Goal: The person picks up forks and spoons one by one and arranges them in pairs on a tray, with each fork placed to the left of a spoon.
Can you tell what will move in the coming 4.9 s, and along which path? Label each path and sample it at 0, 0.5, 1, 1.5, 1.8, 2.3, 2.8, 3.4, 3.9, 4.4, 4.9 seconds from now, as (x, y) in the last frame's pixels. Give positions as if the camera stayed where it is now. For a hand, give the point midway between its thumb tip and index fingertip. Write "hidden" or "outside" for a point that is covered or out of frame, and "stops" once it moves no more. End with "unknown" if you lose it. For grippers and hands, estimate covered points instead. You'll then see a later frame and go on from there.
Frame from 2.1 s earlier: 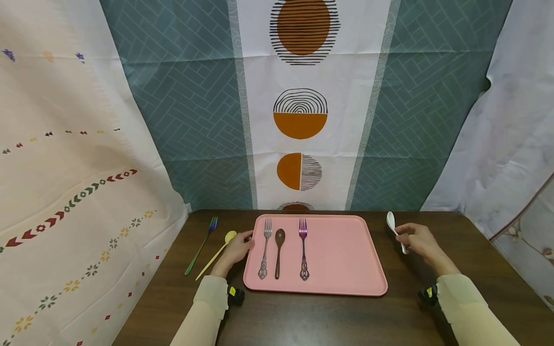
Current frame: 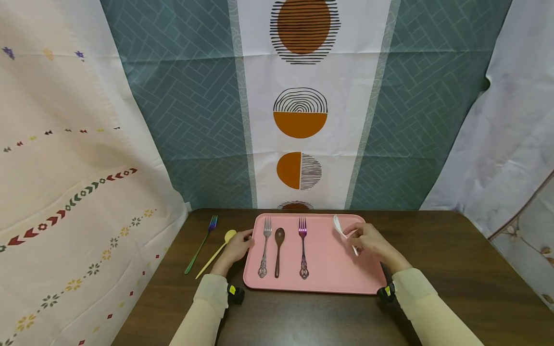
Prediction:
white ceramic soup spoon: (345, 235) (338, 243) (331, 249) (325, 254) (321, 254) stops
right hand: (344, 238) (337, 246) (330, 252) (322, 259) (318, 261) (313, 261) (314, 260) (314, 260) (316, 255) (320, 250) (326, 249)

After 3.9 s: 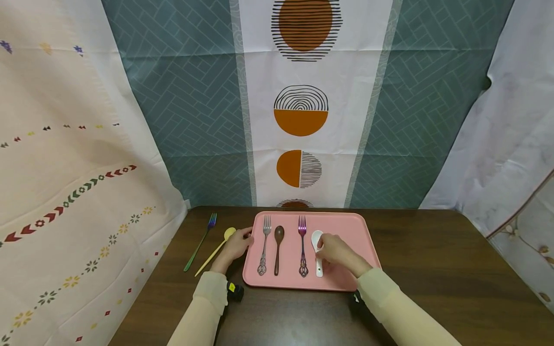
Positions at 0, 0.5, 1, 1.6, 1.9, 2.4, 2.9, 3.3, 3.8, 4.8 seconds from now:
left hand: (250, 233) (250, 233) (250, 233) (251, 233) (251, 233) (250, 233) (251, 233) (248, 231) (216, 223) (204, 237)
right hand: (316, 253) (319, 248) (326, 247) (350, 235) (362, 230) (368, 233) (368, 239) stops

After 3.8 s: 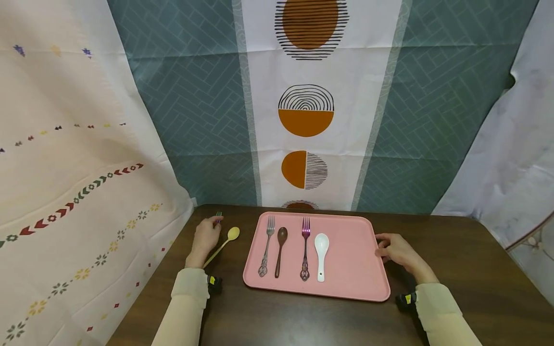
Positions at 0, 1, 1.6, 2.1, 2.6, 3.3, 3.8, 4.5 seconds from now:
iridescent fork with green handle: (216, 222) (208, 237) (206, 240) (205, 242) (206, 237) (213, 234) (222, 232) (240, 231)
left hand: (219, 221) (208, 235) (208, 235) (203, 237) (202, 233) (211, 227) (221, 225) (238, 221)

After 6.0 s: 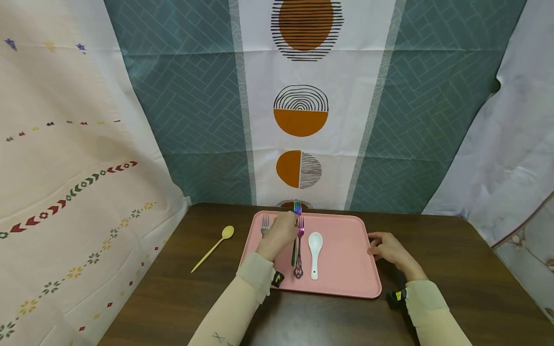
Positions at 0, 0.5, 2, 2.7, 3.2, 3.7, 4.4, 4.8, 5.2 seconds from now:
iridescent fork with green handle: (296, 234) (314, 236) (341, 250) stops
left hand: (295, 228) (311, 233) (339, 244) (339, 244) (338, 246) (333, 239) (296, 219) (275, 224) (262, 227)

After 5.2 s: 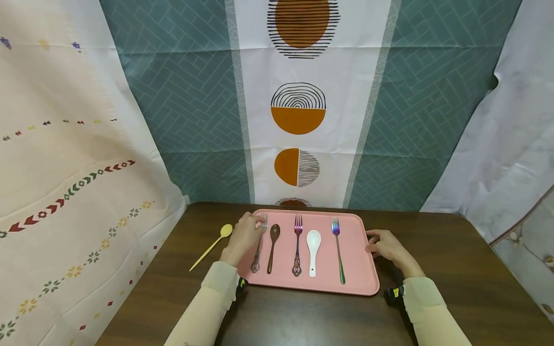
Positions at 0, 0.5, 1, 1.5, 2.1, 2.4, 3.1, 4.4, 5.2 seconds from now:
long yellow spoon: (211, 247) (211, 247) (211, 247) (215, 242) (215, 242) (214, 242) (214, 245) (240, 238) (264, 235)
left hand: (260, 225) (243, 228) (231, 231) (222, 234) (219, 236) (219, 236) (218, 240) (242, 225) (268, 220)

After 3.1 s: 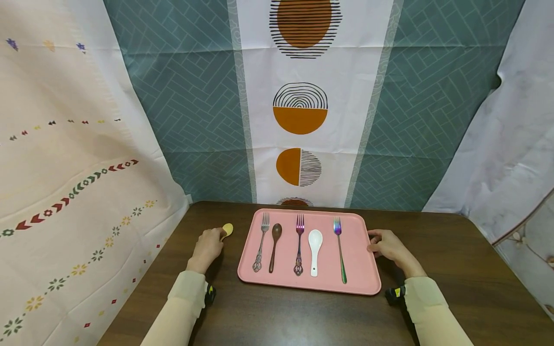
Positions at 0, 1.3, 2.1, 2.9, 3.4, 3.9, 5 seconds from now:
long yellow spoon: (216, 244) (241, 240) (265, 236) (296, 235) (321, 238) (337, 244) (352, 252)
left hand: (220, 240) (244, 225) (270, 219) (299, 220) (324, 224) (338, 235) (350, 241)

